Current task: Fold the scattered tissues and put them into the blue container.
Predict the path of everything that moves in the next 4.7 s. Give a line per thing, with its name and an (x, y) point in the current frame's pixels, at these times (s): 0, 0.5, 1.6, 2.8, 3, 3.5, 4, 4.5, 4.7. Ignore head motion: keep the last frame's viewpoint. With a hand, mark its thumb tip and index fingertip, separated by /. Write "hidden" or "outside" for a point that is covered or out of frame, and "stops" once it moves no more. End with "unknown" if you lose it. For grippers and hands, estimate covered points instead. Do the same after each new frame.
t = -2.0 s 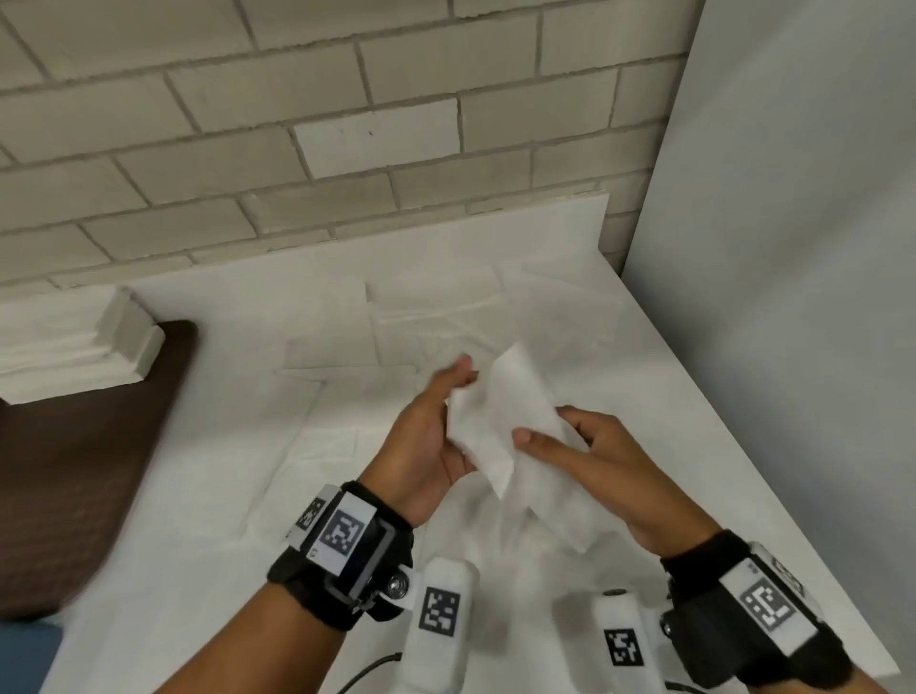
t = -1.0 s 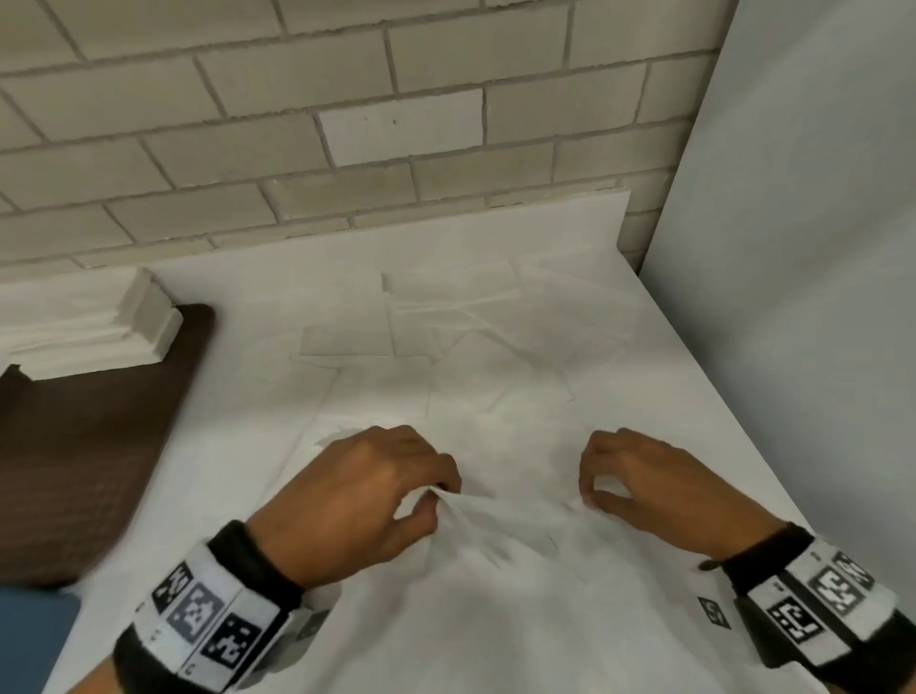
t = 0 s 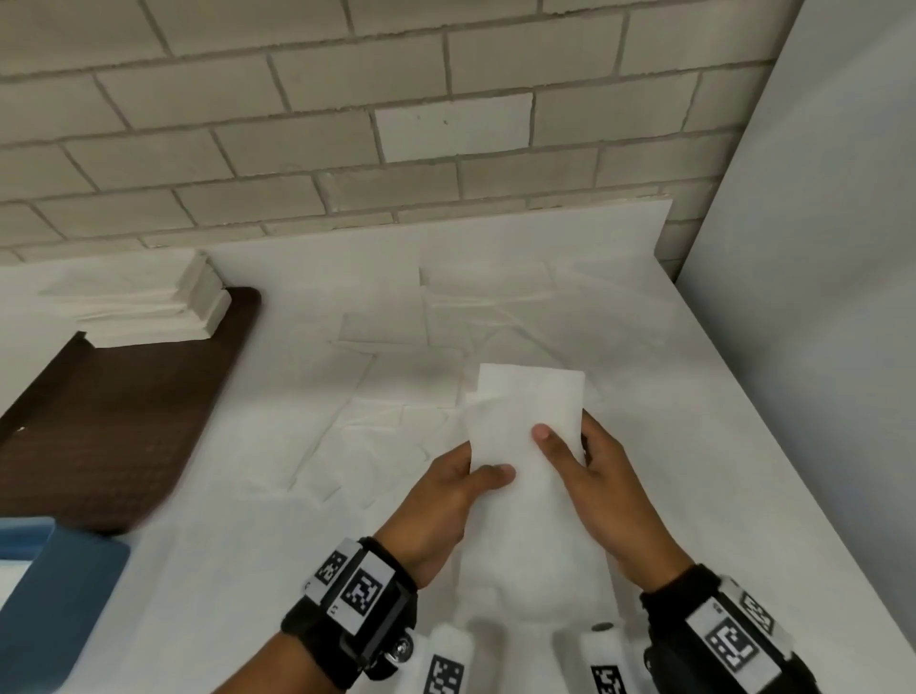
bunch of white tissues: (527, 479) (523, 445) (531, 455) outside outside outside stops
bunch of white tissues: hidden hidden hidden hidden hidden hidden (581, 524) (652, 453) (524, 461)
white tissue: hidden hidden hidden hidden hidden hidden (463, 503) (464, 433) (489, 372)
left hand: (510, 466)/(524, 444) (531, 467)/(533, 443) (529, 461)/(537, 435) outside outside (135, 431)/(167, 422) (436, 525)/(448, 500) (391, 391)/(411, 390) (460, 403)/(457, 389)
right hand: (540, 418)/(529, 401) (560, 459)/(550, 430) (574, 459)/(554, 424) outside outside (508, 486)/(506, 460) (615, 508)/(602, 502) (657, 483)/(617, 463) (553, 440)/(536, 430)

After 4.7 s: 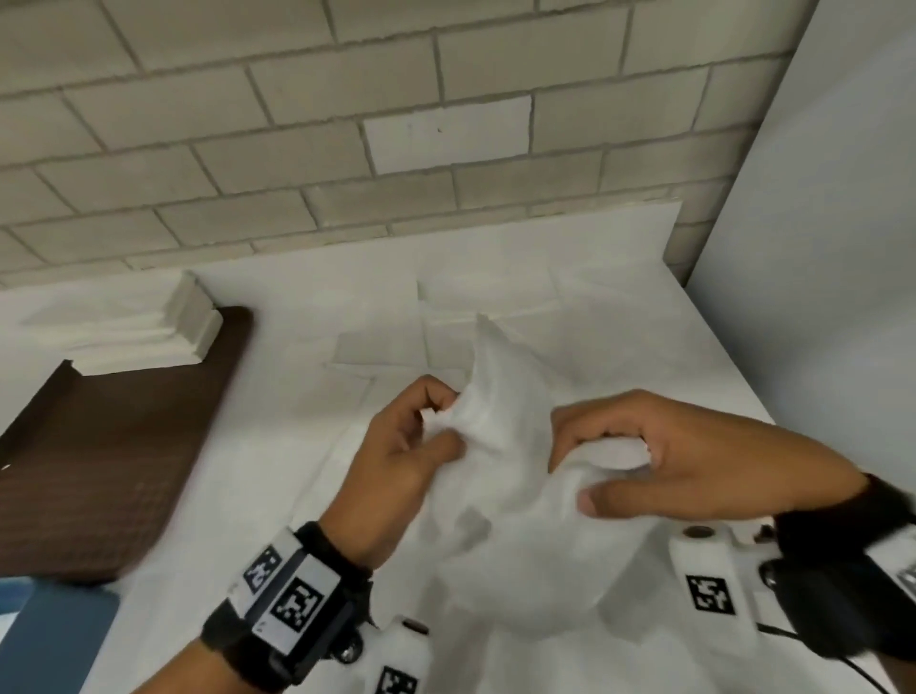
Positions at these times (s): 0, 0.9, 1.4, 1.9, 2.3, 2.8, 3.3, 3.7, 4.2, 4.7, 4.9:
bunch of white tissues: (537, 522) (521, 471) (563, 431) (517, 436) (513, 446) (525, 441) (325, 467) outside outside outside outside
white tissue: (494, 415) (469, 410) (410, 392) hidden hidden hidden hidden hidden hidden hidden hidden
left hand: (464, 450)/(459, 437) (439, 456)/(457, 410) (384, 375)/(395, 377) (494, 413)/(505, 389) (496, 432)/(504, 403) (506, 460)/(511, 422) (326, 476)/(331, 441) outside outside outside outside
right hand: (568, 501)/(550, 495) (558, 423)/(561, 410) (584, 395)/(584, 376) (517, 391)/(519, 362) (538, 427)/(527, 395) (539, 459)/(535, 390) (368, 506)/(331, 466) outside outside (278, 497)/(271, 456) (259, 512)/(259, 493)

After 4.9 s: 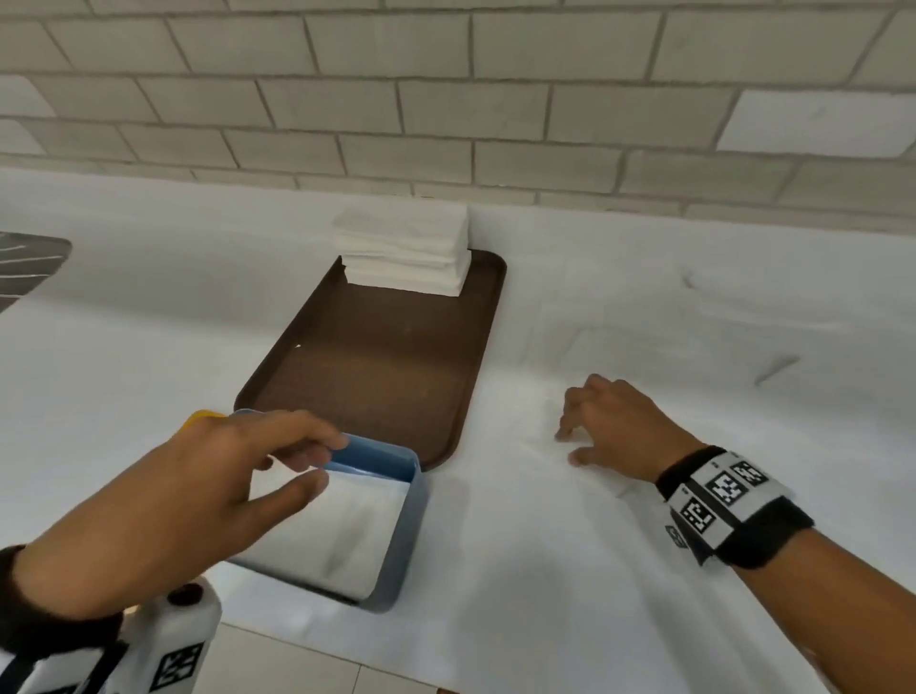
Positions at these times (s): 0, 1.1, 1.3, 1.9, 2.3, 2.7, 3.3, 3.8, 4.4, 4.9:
white tissue: (580, 451) outside outside (734, 438) (623, 450) (378, 421) (303, 523) (331, 515) stops
white tissue: hidden (693, 432) (724, 407) (725, 438) (615, 449) (373, 418) (306, 522) hidden hidden hidden
white tissue: hidden hidden hidden hidden hidden hidden hidden (682, 419) (881, 472) outside
white tissue: hidden hidden hidden hidden hidden hidden hidden hidden (660, 376) (680, 373)
left hand: (336, 481)/(351, 444) (708, 414)/(693, 397) (738, 387)/(711, 390) (713, 410)/(704, 387) (619, 452)/(606, 425) (347, 396)/(315, 362) (278, 501)/(247, 526) (384, 402)/(381, 429) (670, 379)/(679, 366) (700, 355)/(684, 356)
right hand: (561, 451)/(551, 433) outside outside (736, 382)/(752, 345) (649, 449)/(633, 401) (465, 446)/(444, 422) (360, 506)/(344, 485) (676, 427)/(665, 386) outside outside

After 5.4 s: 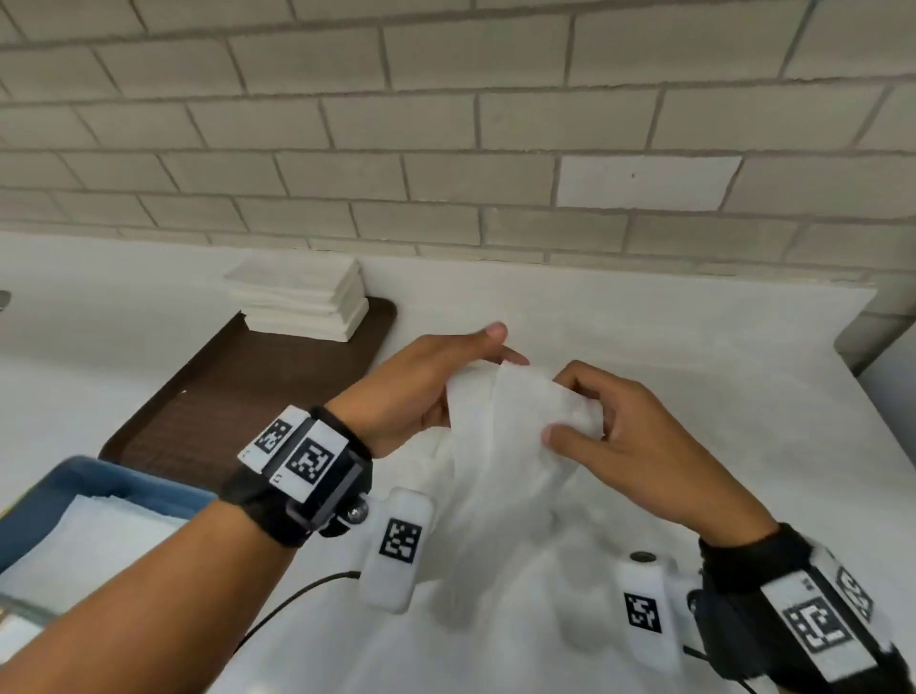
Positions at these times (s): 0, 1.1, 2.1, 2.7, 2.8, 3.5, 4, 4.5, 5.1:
white tissue: (515, 458) (384, 474) (165, 564) (111, 556) (102, 555) stops
white tissue: (475, 465) (373, 478) (146, 567) hidden hidden hidden hidden hidden hidden
white tissue: hidden hidden hidden (407, 437) (428, 419) (658, 428) (527, 520) (441, 497) (212, 438)
white tissue: hidden hidden hidden hidden hidden (471, 505) (450, 510) (443, 495) (219, 437)
left hand: (509, 338)/(526, 370) (372, 488)/(377, 467) (78, 546)/(77, 560) (173, 523)/(194, 517) (277, 524)/(295, 514) (431, 503)/(428, 502) (447, 414)/(448, 432) (431, 456)/(427, 418) (216, 425)/(204, 388)
right hand: (544, 428)/(545, 414) (416, 516)/(399, 472) (241, 484)/(235, 451) (417, 415)/(414, 416) (464, 369)/(457, 370) (728, 366)/(703, 371) (543, 402)/(523, 423) (486, 437)/(472, 392) (260, 463)/(250, 424)

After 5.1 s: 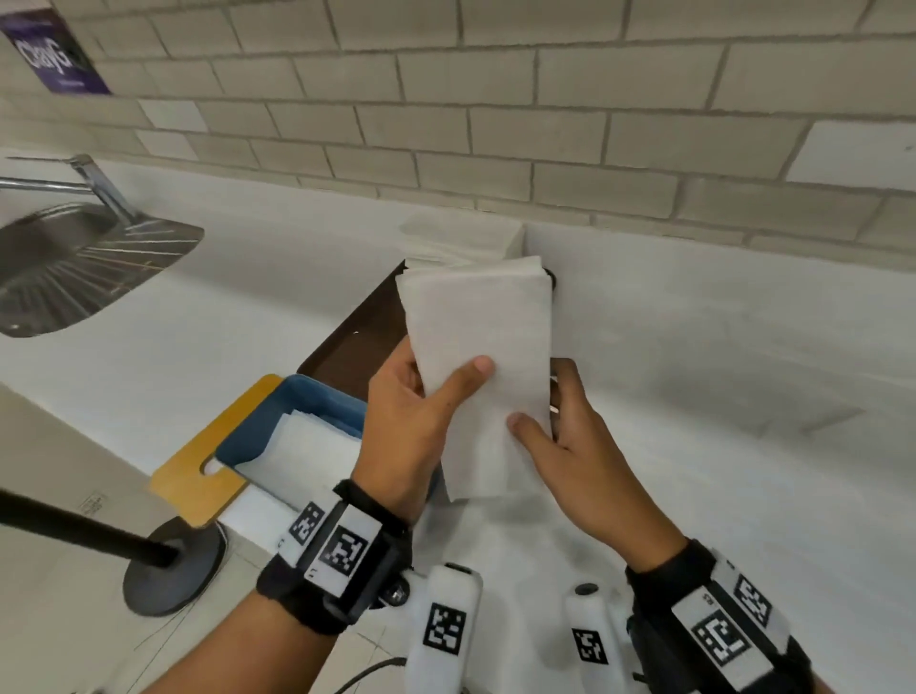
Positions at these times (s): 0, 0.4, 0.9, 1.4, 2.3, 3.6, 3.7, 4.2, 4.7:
white tissue: (484, 375) (324, 434) (335, 489) (355, 489) (330, 469) stops
white tissue: (484, 375) (324, 434) (335, 488) hidden hidden hidden hidden hidden hidden
white tissue: hidden hidden hidden hidden (666, 377) (803, 367) (776, 377) (671, 447) (628, 439)
white tissue: hidden hidden hidden hidden (623, 376) (680, 383) (678, 397) (652, 441) (614, 434)
left hand: (487, 363)/(467, 327) (268, 390)/(254, 351) (336, 445)/(358, 410) (353, 456)/(374, 413) (638, 425)/(638, 411) (656, 382)/(656, 397) (656, 377)/(656, 390) (654, 433)/(645, 404) (623, 441)/(612, 412)
right hand: (513, 406)/(520, 367) (356, 421)/(349, 402) (357, 480)/(345, 421) (487, 391)/(471, 382) (662, 432)/(656, 399) (810, 399)/(829, 400) (756, 421)/(777, 421) (689, 455)/(699, 423) (664, 479)/(651, 437)

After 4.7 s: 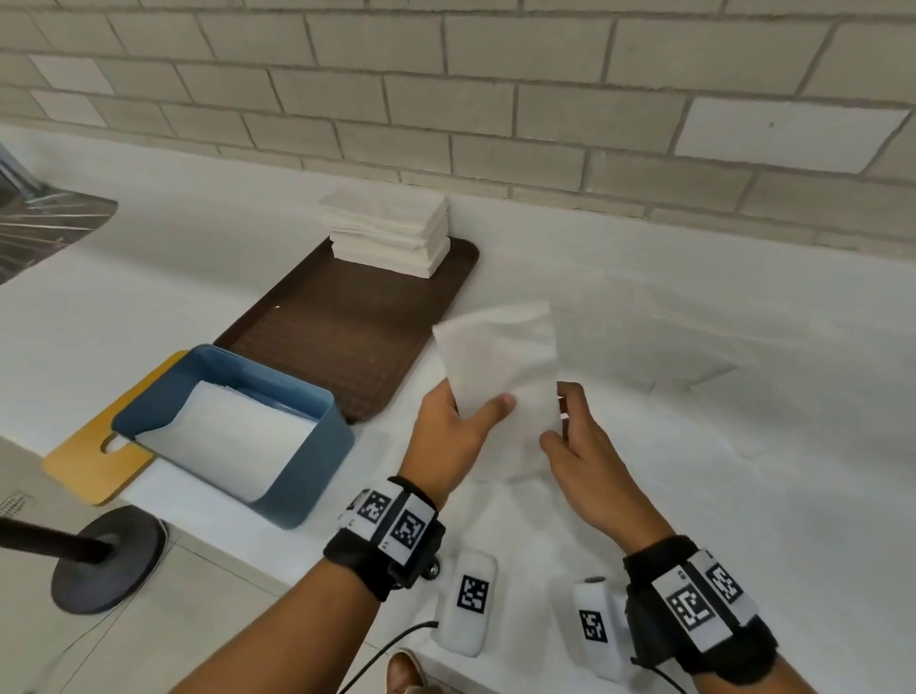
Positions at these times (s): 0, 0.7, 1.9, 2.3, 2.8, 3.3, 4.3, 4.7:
white tissue: (501, 389) (204, 428) hidden (231, 435) stops
white tissue: (501, 389) (205, 428) hidden hidden hidden hidden hidden hidden
white tissue: hidden hidden (548, 441) (637, 461) (855, 479) (718, 399) (627, 428) (595, 431)
white tissue: hidden hidden hidden hidden (599, 438) (655, 466) (627, 428) (595, 431)
left hand: (507, 395)/(501, 369) (178, 401)/(174, 352) (372, 377)/(365, 346) (561, 414)/(557, 399) (602, 440)/(588, 422) (681, 415)/(644, 371) (624, 402)/(611, 365) (600, 394)/(594, 358)
right hand: (545, 429)/(533, 390) (271, 473)/(263, 415) (571, 449)/(551, 421) (650, 453)/(651, 465) (847, 458)/(862, 448) (760, 412)/(765, 428) (634, 464)/(676, 419) (611, 416)/(624, 379)

